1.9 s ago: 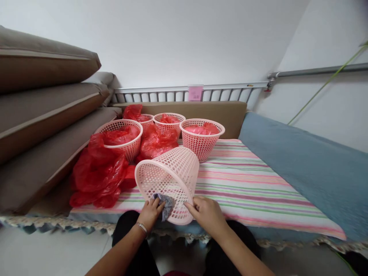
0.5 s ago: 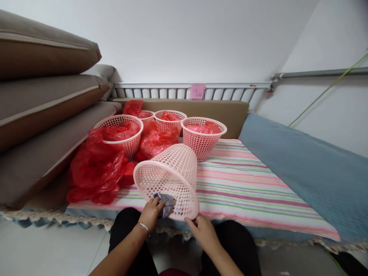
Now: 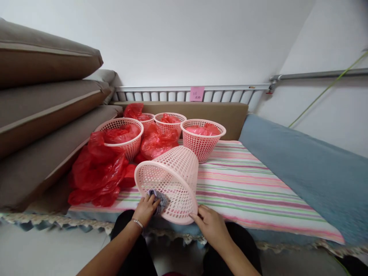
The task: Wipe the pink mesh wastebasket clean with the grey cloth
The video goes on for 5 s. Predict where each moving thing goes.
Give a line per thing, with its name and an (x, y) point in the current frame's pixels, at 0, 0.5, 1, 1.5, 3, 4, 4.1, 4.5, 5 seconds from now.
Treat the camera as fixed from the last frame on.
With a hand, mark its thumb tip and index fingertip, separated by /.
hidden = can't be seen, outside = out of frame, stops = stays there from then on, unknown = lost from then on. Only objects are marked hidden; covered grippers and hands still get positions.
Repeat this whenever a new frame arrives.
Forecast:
pink mesh wastebasket: (169, 183) (166, 180) (168, 182) (167, 180) (165, 179) (166, 178) (166, 178) (172, 176) (179, 176)
grey cloth: (160, 201) (162, 201) (167, 206) (163, 202) (161, 201) (162, 202) (162, 202) (160, 203) (158, 210)
right hand: (190, 211)/(195, 219) (181, 218)/(180, 218) (189, 209)/(194, 217) (183, 201)/(186, 190) (171, 191)/(172, 173) (181, 183)/(177, 172) (179, 186)/(175, 174) (173, 207)/(176, 185) (177, 212)/(174, 191)

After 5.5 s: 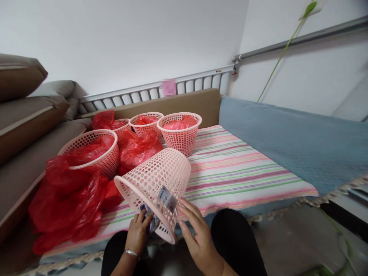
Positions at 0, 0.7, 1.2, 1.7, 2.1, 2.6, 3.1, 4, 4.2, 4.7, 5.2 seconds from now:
grey cloth: (151, 219) (151, 220) (151, 220) (151, 222) (151, 220) (151, 220) (151, 219) (153, 213) (154, 213) (156, 214) (147, 206)
left hand: (142, 224)/(153, 212) (142, 224)/(152, 213) (142, 224)/(152, 212) (143, 223)/(153, 212) (143, 223)/(152, 212) (143, 224)/(152, 212) (142, 224)/(152, 212) (143, 224)/(153, 211) (144, 224)/(154, 210) (147, 225)/(155, 210) (145, 213)/(151, 205)
right hand: (183, 222)/(177, 207) (173, 201)/(162, 193) (169, 202)/(160, 193) (165, 206)/(156, 198) (163, 205)/(155, 196) (164, 203)/(155, 195) (162, 201)/(153, 192) (166, 192)/(155, 179) (185, 205)/(176, 192) (165, 231)/(164, 227) (183, 211)/(190, 219)

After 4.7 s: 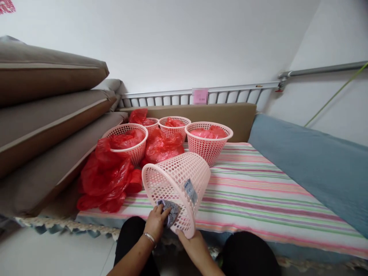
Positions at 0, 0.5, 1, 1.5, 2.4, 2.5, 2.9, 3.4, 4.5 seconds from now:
pink mesh wastebasket: (175, 189) (178, 191) (175, 186) (178, 189) (175, 188) (176, 189) (171, 186) (176, 192) (167, 188)
grey cloth: (171, 212) (164, 200) (173, 208) (165, 199) (169, 201) (179, 210) (188, 221) (178, 217) (171, 215)
left hand: (161, 218)/(170, 208) (162, 206)/(168, 201) (165, 214)/(173, 204) (162, 204)/(169, 199) (165, 206)/(172, 201) (170, 212)/(177, 206) (182, 220)/(190, 208) (171, 217)/(179, 209) (165, 213)/(174, 205)
right hand: (179, 229)/(178, 226) (204, 215)/(210, 226) (191, 226)/(189, 227) (197, 217)/(203, 227) (198, 211)/(203, 220) (200, 203)/(208, 213) (200, 215)/(199, 215) (202, 206)/(209, 216) (187, 223)/(189, 207)

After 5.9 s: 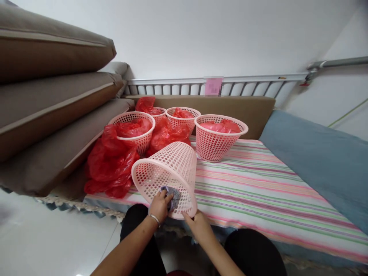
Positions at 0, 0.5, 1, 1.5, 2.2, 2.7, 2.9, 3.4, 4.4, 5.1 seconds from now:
pink mesh wastebasket: (167, 179) (177, 183) (166, 183) (162, 180) (162, 183) (166, 183) (167, 182) (166, 183) (163, 184) (161, 182)
grey cloth: (173, 198) (184, 207) (165, 198) (176, 207) (163, 200) (167, 202) (168, 199) (177, 206) (168, 205) (179, 216)
left hand: (167, 205)/(174, 195) (177, 209)/(185, 201) (158, 200)/(165, 193) (168, 211)/(176, 198) (157, 204)/(166, 194) (161, 205)/(170, 198) (160, 202)/(168, 193) (169, 212)/(179, 203) (159, 209)/(168, 201) (169, 212)/(176, 195)
right hand: (184, 210)/(184, 213) (199, 213)/(197, 215) (192, 211)/(191, 210) (186, 216)/(182, 215) (190, 217)/(191, 222) (198, 205)/(202, 212) (198, 204)/(202, 211) (194, 215)/(191, 214) (189, 217)/(188, 220) (189, 214)/(185, 212)

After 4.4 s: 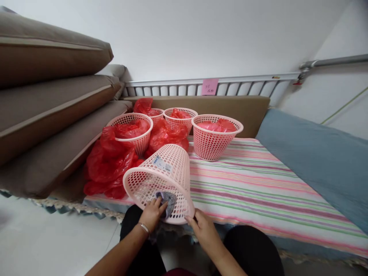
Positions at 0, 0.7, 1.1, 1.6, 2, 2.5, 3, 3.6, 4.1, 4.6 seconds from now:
pink mesh wastebasket: (162, 183) (159, 181) (161, 184) (163, 185) (159, 184) (158, 189) (159, 189) (158, 192) (160, 192) (160, 185)
grey cloth: (167, 204) (178, 214) (163, 197) (167, 196) (174, 206) (164, 202) (172, 212) (158, 199) (170, 214) (163, 201)
left hand: (158, 208)/(167, 200) (168, 211)/(174, 194) (160, 200)/(167, 194) (165, 208)/(167, 192) (171, 210)/(177, 195) (160, 200)/(166, 193) (171, 207)/(175, 193) (161, 197)/(163, 194) (168, 203)/(172, 194) (163, 198)/(167, 192)
right hand: (186, 215)/(186, 217) (187, 212)/(184, 210) (190, 204)/(194, 209) (185, 219)/(185, 223) (185, 212)/(185, 215) (187, 209)/(194, 217) (189, 213)/(194, 221) (189, 206)/(196, 213) (192, 213)/(197, 223) (194, 198)/(189, 194)

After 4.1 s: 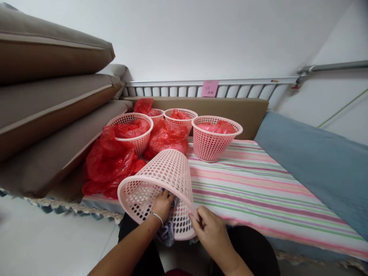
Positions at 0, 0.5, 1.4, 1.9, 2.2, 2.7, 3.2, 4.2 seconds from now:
pink mesh wastebasket: (160, 192) (160, 186) (156, 189) (157, 190) (155, 189) (151, 189) (160, 188) (155, 187)
grey cloth: (169, 215) (162, 201) (159, 202) (157, 202) (146, 198) (154, 200) (173, 228) (152, 203)
right hand: (192, 214)/(197, 225) (194, 199)/(189, 195) (190, 209)/(186, 191) (195, 208)/(188, 186) (189, 204)/(187, 186) (179, 215)/(178, 217) (189, 200)/(179, 184) (178, 212)/(177, 203)

